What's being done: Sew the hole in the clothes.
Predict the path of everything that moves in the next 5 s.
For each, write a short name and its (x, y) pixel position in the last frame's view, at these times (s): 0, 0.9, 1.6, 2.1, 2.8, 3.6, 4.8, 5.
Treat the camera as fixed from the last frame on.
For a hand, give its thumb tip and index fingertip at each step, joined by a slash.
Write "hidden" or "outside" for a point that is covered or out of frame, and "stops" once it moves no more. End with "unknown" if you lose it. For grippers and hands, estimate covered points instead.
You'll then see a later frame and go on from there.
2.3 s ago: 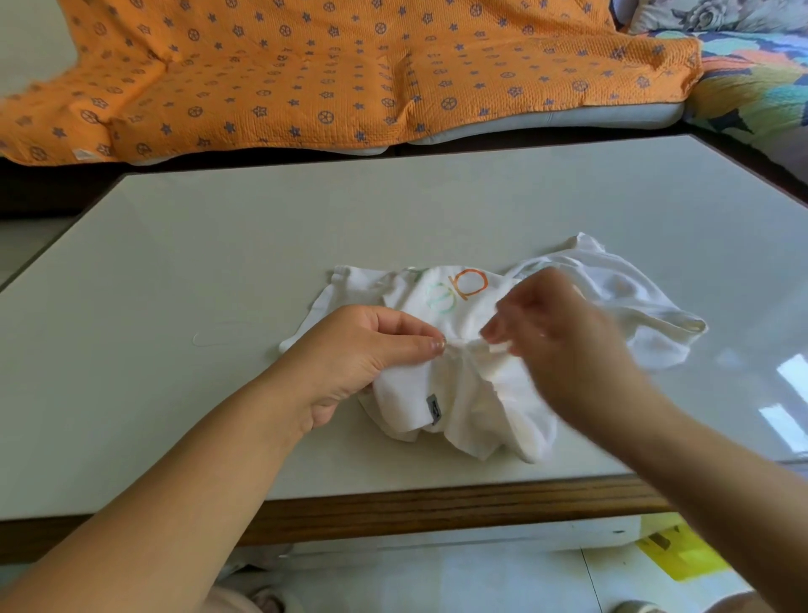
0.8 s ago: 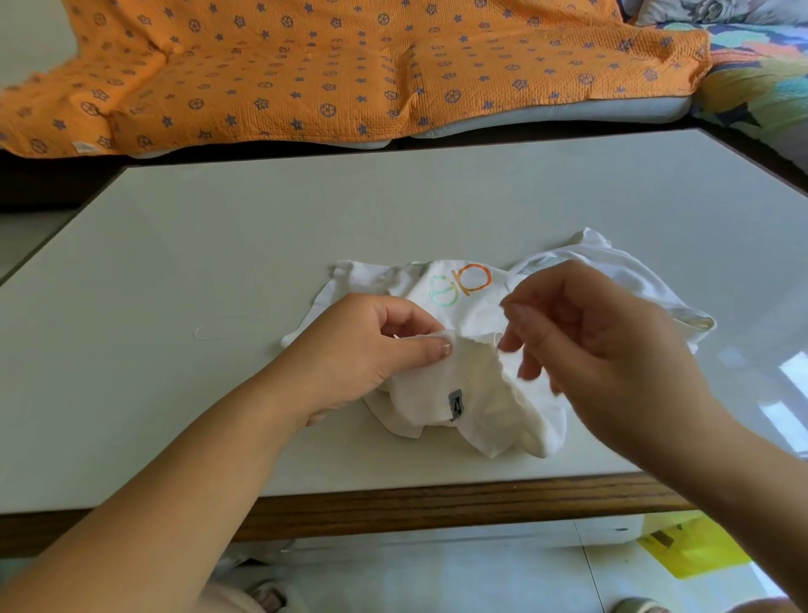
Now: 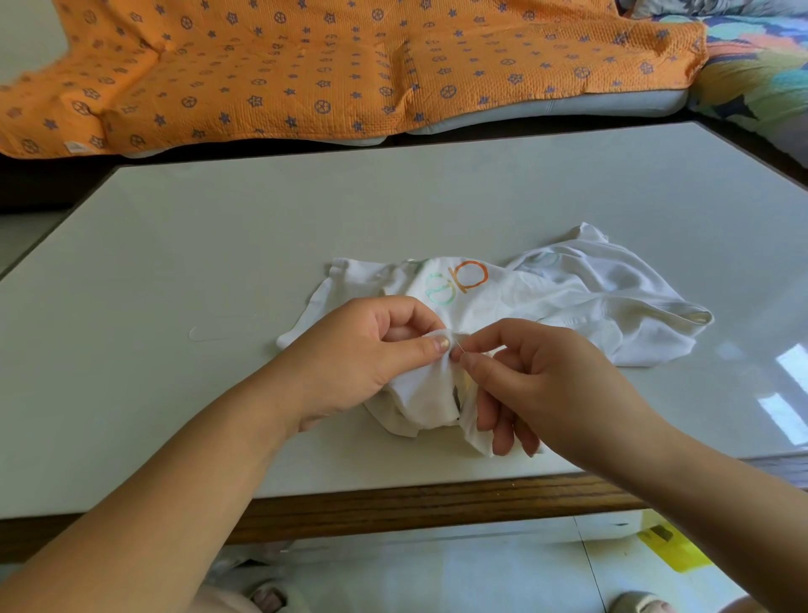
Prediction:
white T-shirt with colored letters: (482, 316) (486, 312) (487, 306) (492, 334) (490, 335) (483, 308) stops
sewing needle with white thread: (454, 344) (465, 334) (470, 339) (543, 278) (627, 206) (467, 336) stops
left hand: (449, 341)/(450, 347) (460, 340)/(472, 339) (457, 353)/(478, 347) (461, 353)/(475, 346) (455, 351)/(474, 349) (450, 347)/(466, 339) (449, 350)/(462, 348) (451, 347)/(463, 349)
right hand: (464, 351)/(459, 366) (472, 348)/(468, 362) (481, 328)/(473, 337) (552, 253)/(545, 248) (606, 223)/(600, 225) (493, 339)/(461, 340) (485, 343)/(469, 354) (484, 343)/(469, 354)

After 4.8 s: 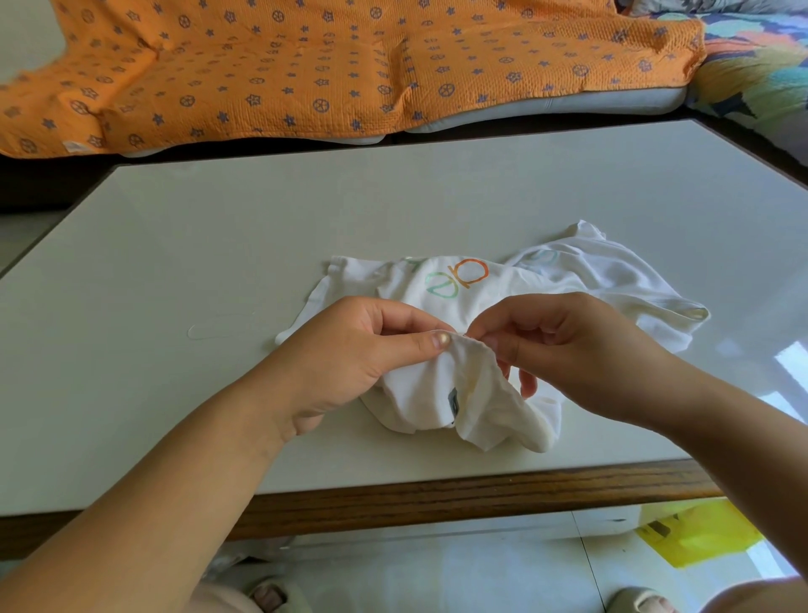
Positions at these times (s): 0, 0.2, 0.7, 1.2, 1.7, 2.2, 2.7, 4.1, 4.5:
white T-shirt with colored letters: (477, 306) (476, 306) (465, 323) (459, 303) (484, 329) (486, 329) (482, 324) (480, 308) (480, 306)
sewing needle with white thread: (462, 334) (462, 333) (485, 305) (505, 279) (527, 252) hidden hidden (444, 335) (443, 332)
left hand: (445, 346)/(458, 344) (447, 343)/(459, 346) (462, 341)/(473, 341) (461, 344)/(475, 344) (451, 338)/(459, 341) (448, 338)/(454, 340) (444, 333)/(452, 338) (438, 338)/(438, 331) (434, 333)/(434, 328)
right hand: (481, 339)/(465, 351) (480, 339)/(465, 350) (476, 320)/(460, 322) (462, 340)/(449, 340) (536, 247)/(533, 256) (613, 231)/(614, 220) (544, 240)/(533, 251) (472, 356)/(442, 350) (476, 357)/(445, 348)

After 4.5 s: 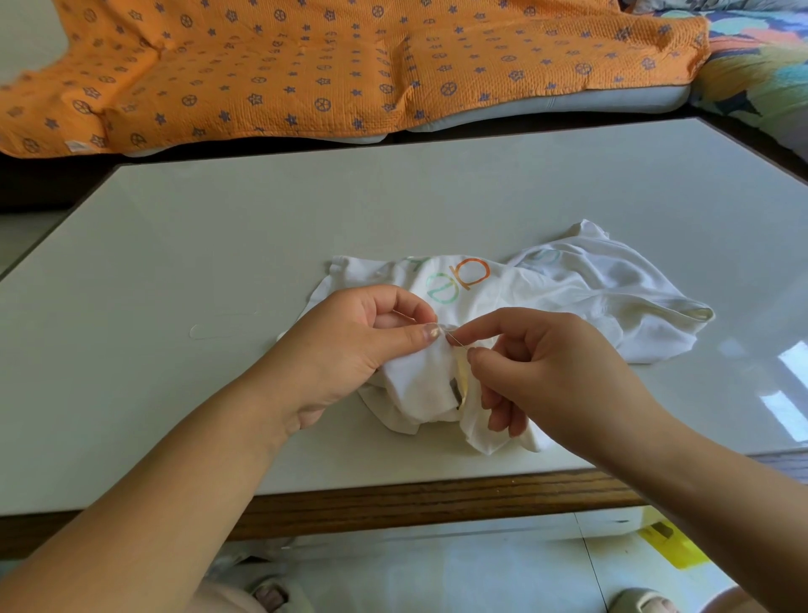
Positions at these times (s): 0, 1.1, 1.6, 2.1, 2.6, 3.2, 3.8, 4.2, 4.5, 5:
white T-shirt with colored letters: (482, 306) (482, 304) (473, 305) (488, 328) (487, 330) (483, 310) (484, 329) stops
sewing needle with white thread: (446, 332) hidden hidden hidden (620, 205) (567, 251) (509, 301) (512, 301) (510, 301) (506, 309)
left hand: (437, 333)/(437, 328) (452, 348)/(471, 339) (465, 344)/(484, 343) (466, 349)/(475, 348) (453, 350)/(459, 348) (451, 341)/(461, 343) (440, 334)/(444, 334) (439, 336)/(443, 329) (445, 326)/(454, 327) (438, 328)/(446, 340)
right hand: (478, 358)/(448, 349) (465, 332)/(470, 335) (475, 317)/(467, 332) (556, 254)/(550, 251) (602, 222)/(601, 217) (460, 344)/(464, 357) (506, 323)/(515, 338) (508, 328)/(518, 338) (510, 329)/(517, 341) (505, 343)/(511, 352)

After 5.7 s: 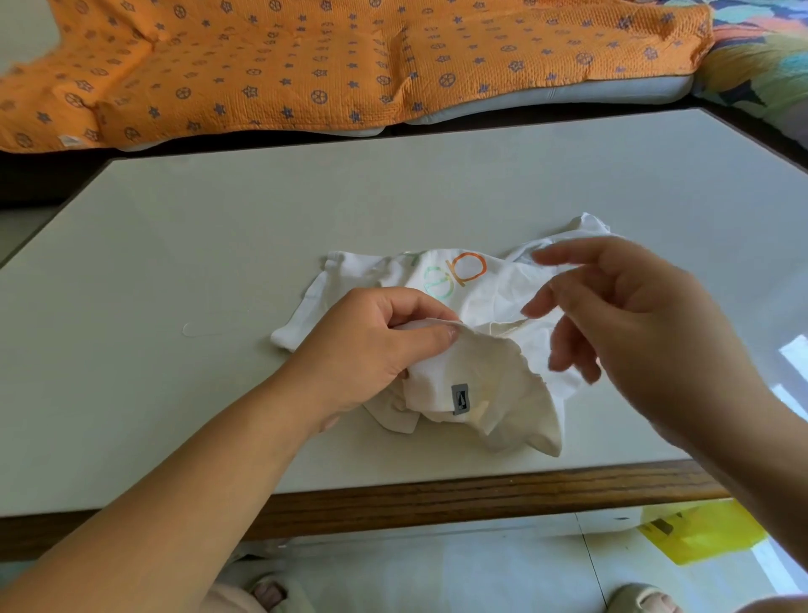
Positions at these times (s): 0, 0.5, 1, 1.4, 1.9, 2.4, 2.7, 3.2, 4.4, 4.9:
white T-shirt with colored letters: (482, 329) (479, 312) (478, 320) (478, 321) (479, 316) (480, 310) (475, 303) (478, 325) (460, 303) (478, 302)
sewing needle with white thread: (489, 314) (476, 320) (478, 342) (478, 342) (474, 341) (472, 326) (495, 295) (526, 253) (465, 312) (455, 327)
left hand: (453, 333)/(462, 329) (456, 332)/(463, 331) (450, 327)/(460, 329) (453, 330)/(459, 334) (466, 339)/(472, 339) (476, 346)/(479, 344) (476, 349)/(475, 344) (451, 326)/(451, 329) (447, 323)/(448, 320) (443, 323)/(449, 321)
right hand: (555, 283)/(538, 257) (508, 343)/(485, 341) (505, 355)/(486, 356) (501, 356)/(488, 357) (492, 355)/(480, 360) (484, 342)/(479, 346) (480, 340)/(462, 340) (540, 252)/(532, 251) (464, 328)/(462, 340) (473, 343)/(459, 352)

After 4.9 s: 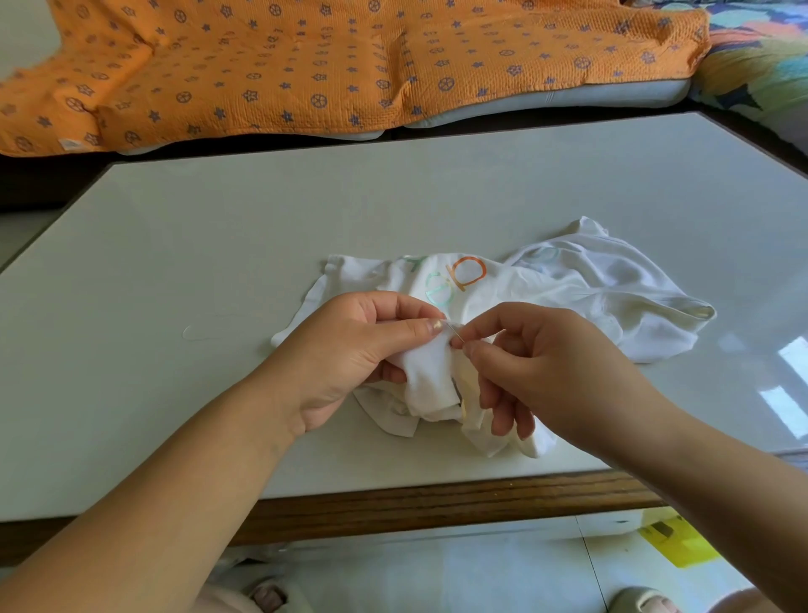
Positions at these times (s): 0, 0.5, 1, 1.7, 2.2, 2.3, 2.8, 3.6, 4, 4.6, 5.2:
white T-shirt with colored letters: (477, 306) (479, 307) (475, 305) (463, 306) (476, 329) (475, 329) (478, 329) (458, 313) (468, 312) stops
sewing needle with white thread: (454, 331) (453, 334) (461, 332) (470, 329) hidden hidden hidden (463, 317) (448, 338) stops
left hand: (443, 327)/(448, 325) (443, 332)/(448, 329) (456, 336)/(460, 326) (456, 344)/(470, 338) (455, 351)/(464, 350) (454, 350)/(465, 350) (451, 350)/(465, 348) (436, 338)/(445, 335) (439, 338)/(450, 340) stops
right hand: (472, 347)/(458, 356) (475, 350)/(460, 357) (470, 331)/(466, 345) (477, 310)/(480, 322) (540, 247)/(530, 245) (556, 236)/(549, 241) (526, 261)/(523, 268) (476, 333)/(466, 337) (476, 347)/(454, 353) stops

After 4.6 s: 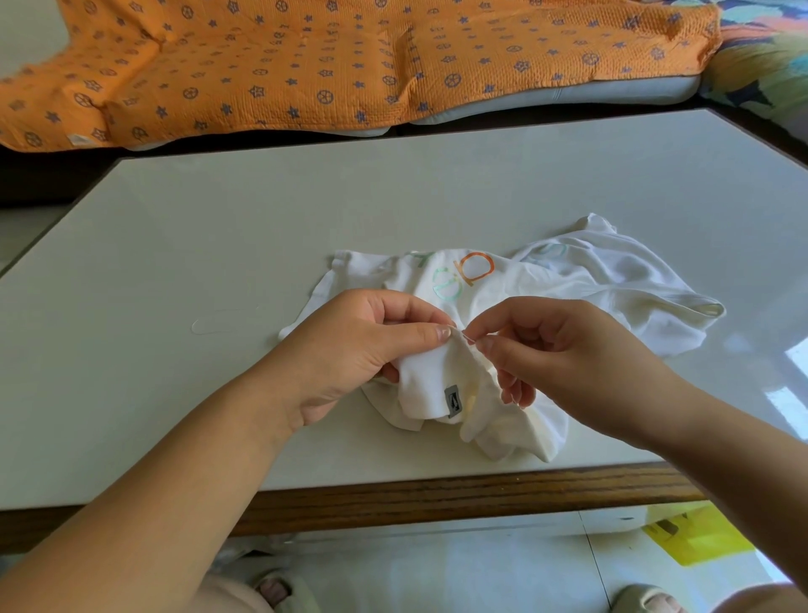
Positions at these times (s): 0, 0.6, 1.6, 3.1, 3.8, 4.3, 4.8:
white T-shirt with colored letters: (477, 307) (476, 305) (477, 305) (489, 327) (488, 330) (479, 307) (477, 323)
sewing needle with white thread: (461, 332) (459, 333) (464, 330) (564, 237) (617, 202) (559, 256) (492, 320)
left hand: (448, 335)/(459, 337) (449, 333)/(460, 335) (456, 342)/(464, 343) (459, 346)/(462, 347) (455, 361)/(455, 361) (460, 335)/(460, 343) (453, 337)/(455, 344)
right hand: (482, 342)/(466, 349) (485, 342)/(465, 346) (480, 341)/(470, 350) (569, 239)/(564, 235) (599, 220)/(596, 223) (464, 347)/(470, 356) (493, 333)/(495, 343)

